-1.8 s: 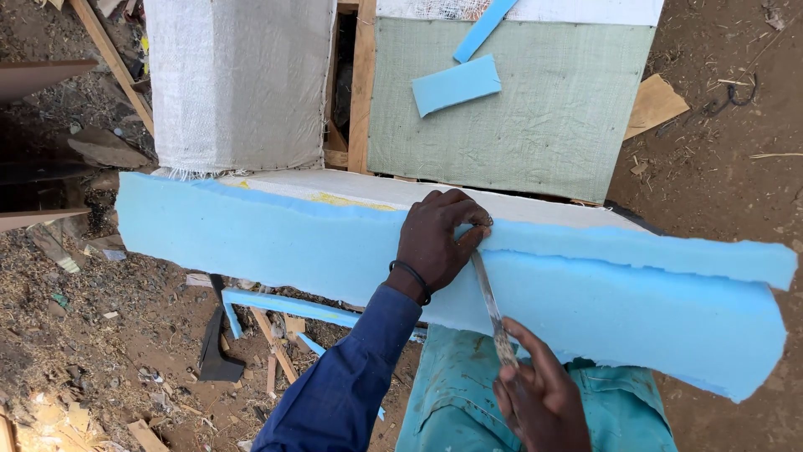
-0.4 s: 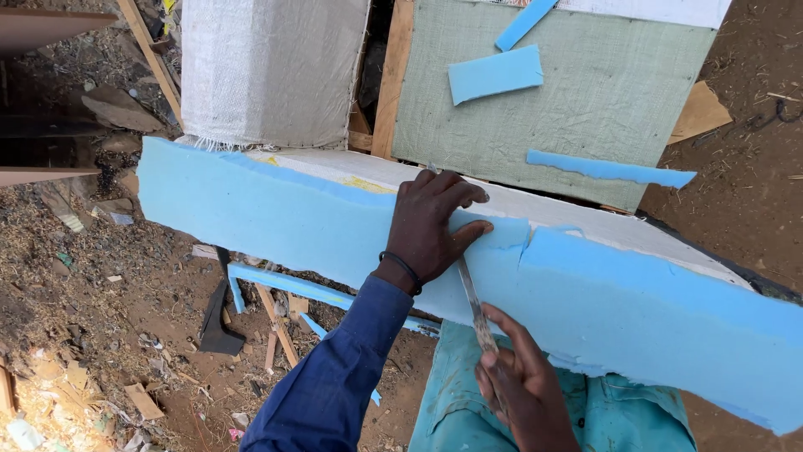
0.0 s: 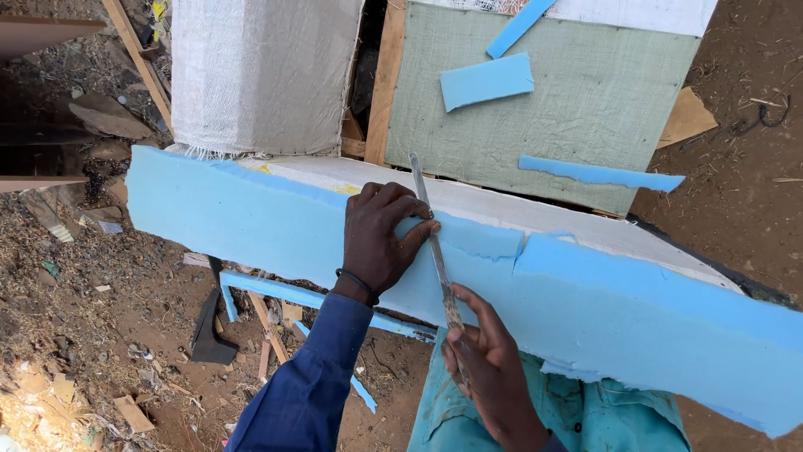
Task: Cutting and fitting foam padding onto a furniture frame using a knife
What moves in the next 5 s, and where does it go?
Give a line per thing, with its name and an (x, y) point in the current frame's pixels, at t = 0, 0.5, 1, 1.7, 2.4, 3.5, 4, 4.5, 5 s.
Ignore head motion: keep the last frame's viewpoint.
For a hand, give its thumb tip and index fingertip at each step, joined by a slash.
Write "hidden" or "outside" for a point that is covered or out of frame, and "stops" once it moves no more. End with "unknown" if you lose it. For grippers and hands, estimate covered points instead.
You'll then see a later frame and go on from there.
long knife blade: (439, 261) (445, 295) (427, 263) (422, 267) (407, 224) (357, 256) (369, 273) (345, 283) (320, 294)
long ragged blue foam strip: (479, 239) (479, 239) (479, 239) (479, 239) (457, 216) (437, 227) (415, 222) (402, 229) (386, 233)
left hand: (438, 222)/(425, 219) (439, 222)/(426, 221) (441, 226)/(427, 223) (436, 221)/(423, 220) (388, 222)/(377, 202) (382, 219)/(372, 210) (325, 222)/(309, 189) (305, 206)/(293, 192) (302, 205)/(289, 192)
right hand: (453, 331)/(452, 289) (462, 366)/(460, 320) (440, 311)/(432, 268) (437, 312)/(433, 269) (406, 278)/(421, 243) (351, 299)/(376, 264) (366, 350)/(390, 310) unknown

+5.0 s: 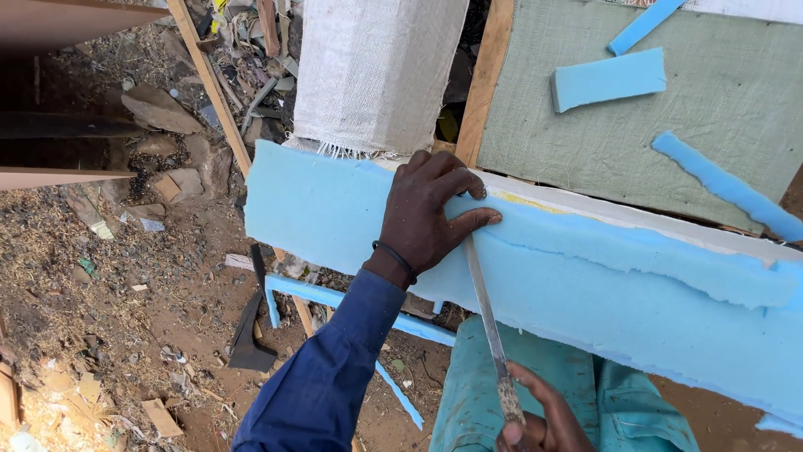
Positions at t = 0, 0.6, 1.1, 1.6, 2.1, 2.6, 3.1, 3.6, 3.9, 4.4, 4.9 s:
long knife blade: (488, 320) (454, 295) (424, 273) (408, 225) (386, 251) (384, 284) (379, 287) (386, 271) (355, 217) (369, 253) (587, 161)
long ragged blue foam strip: (640, 255) (585, 244) (283, 94) (320, 109) (204, 133) (208, 181) (236, 127) (223, 0) (32, 17) (227, 160) hidden
left hand: (501, 214)/(477, 197) (413, 207)/(387, 177) (407, 193)/(386, 171) (394, 193)/(390, 177) (392, 192)/(389, 164) (388, 179)/(382, 164) (382, 168)/(385, 142) (362, 67)/(372, 69) (253, 69)/(220, 58) (324, 152)/(317, 153) (575, 265)/(558, 222)

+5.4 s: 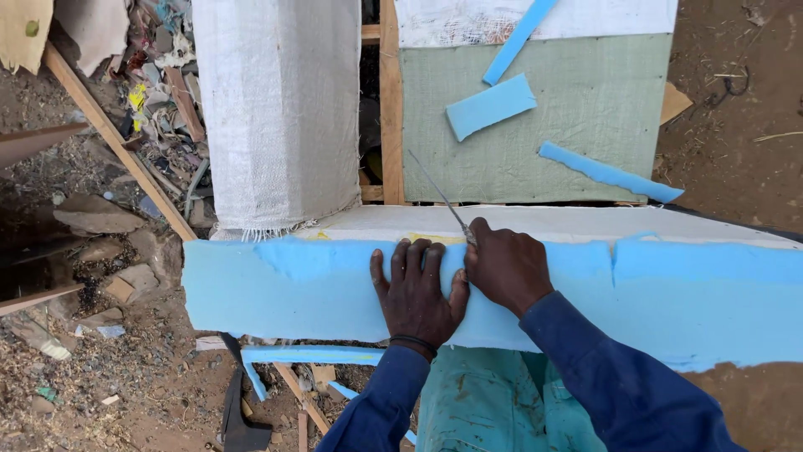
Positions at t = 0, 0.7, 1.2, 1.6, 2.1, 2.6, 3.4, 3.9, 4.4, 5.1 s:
long knife blade: (445, 201) (614, 214) (620, 219) (692, 144) outside outside outside outside outside outside
left hand: (461, 271)/(444, 249) (651, 290)/(631, 253) (648, 282)/(637, 247) (653, 280)/(639, 242) outside outside outside outside outside outside
right hand: (475, 245)/(479, 230) (637, 244)/(646, 242) (632, 244)/(633, 239) (727, 235)/(709, 221) outside outside outside outside outside outside

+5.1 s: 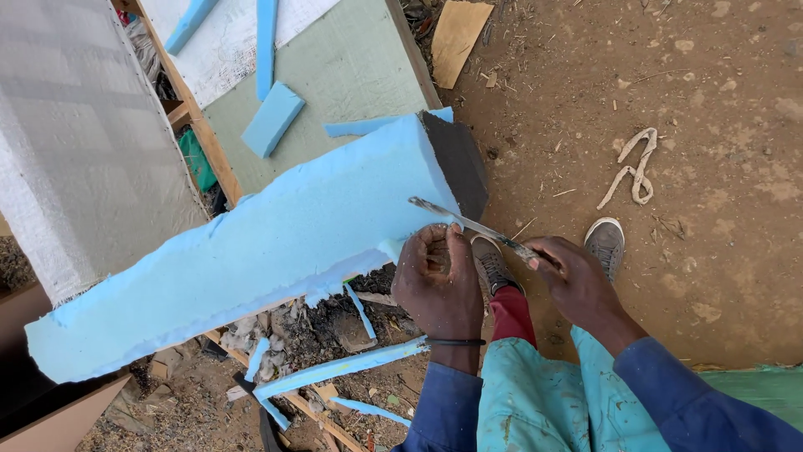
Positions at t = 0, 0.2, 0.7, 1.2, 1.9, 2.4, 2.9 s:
long knife blade: (477, 227) (444, 220) (434, 229) (600, 199) (447, 66) (405, 37) (413, 37)
small blue foam scrap: (401, 246) (402, 249) (404, 252) (347, 296) (386, 106) (394, 109) (424, 103)
left hand: (447, 224)/(447, 233) (448, 225)/(449, 234) (447, 235)/(444, 244) (394, 315)/(385, 308) (451, 214)/(415, 116) (466, 226)/(415, 114) (498, 211)/(443, 114)
right hand: (527, 256)/(521, 239) (510, 249)/(500, 232) (518, 240)/(504, 228) (643, 260)/(638, 250) (484, 167)/(476, 159) (431, 118)/(440, 129) (460, 117)/(469, 126)

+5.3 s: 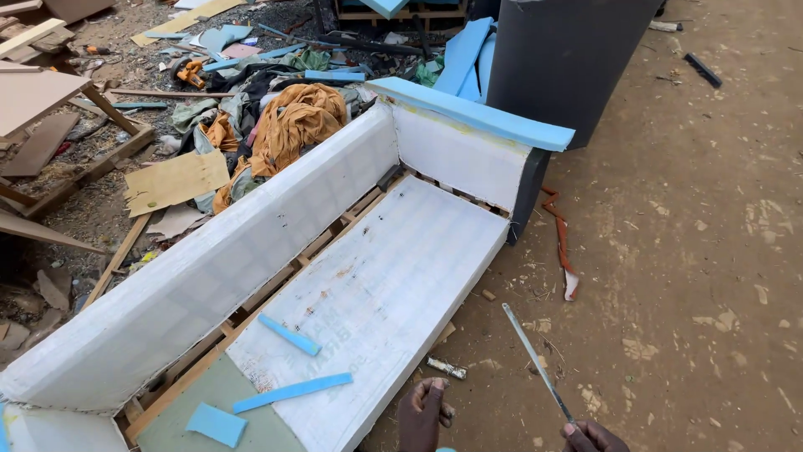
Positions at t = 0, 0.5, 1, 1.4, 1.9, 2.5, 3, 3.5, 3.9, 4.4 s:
long knife blade: hidden hidden (666, 164) (628, 118) (566, 65) (514, 103) (517, 110) (514, 117) (510, 113) (527, 117)
wide rectangular blue foam sheet: (470, 113) (470, 113) (470, 113) (470, 113) (470, 113) (501, 125) (503, 130) (502, 134) (501, 133) (503, 124)
left hand: (440, 379)/(448, 384) (500, 257)/(500, 264) (568, 127)/(565, 134) (566, 129)/(562, 137) (536, 118)/(526, 131) (502, 126)/(498, 139) (494, 143)/(494, 154) (494, 145)/(496, 155) (494, 144)/(496, 153) (527, 130)/(513, 148)

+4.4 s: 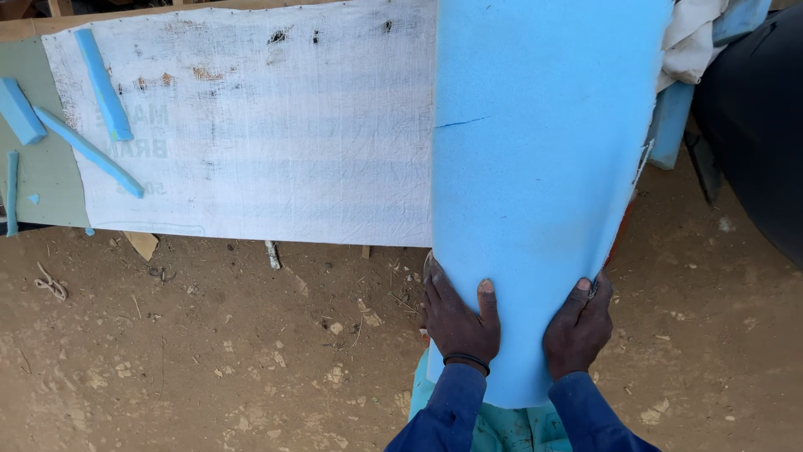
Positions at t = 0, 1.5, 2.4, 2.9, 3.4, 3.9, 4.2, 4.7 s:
long knife blade: (621, 220) outside outside outside outside outside stops
wide rectangular blue foam sheet: (537, 176) (553, 7) outside outside outside outside outside (543, 16)
left hand: (485, 281)/(433, 259) outside outside (570, 5)/outside (559, 8)/outside (552, 2)/outside (554, 3)/outside (514, 66)/(423, 106)
right hand: (586, 284)/(599, 270) (609, 16)/outside (562, 113)/(574, 81) outside outside outside outside outside

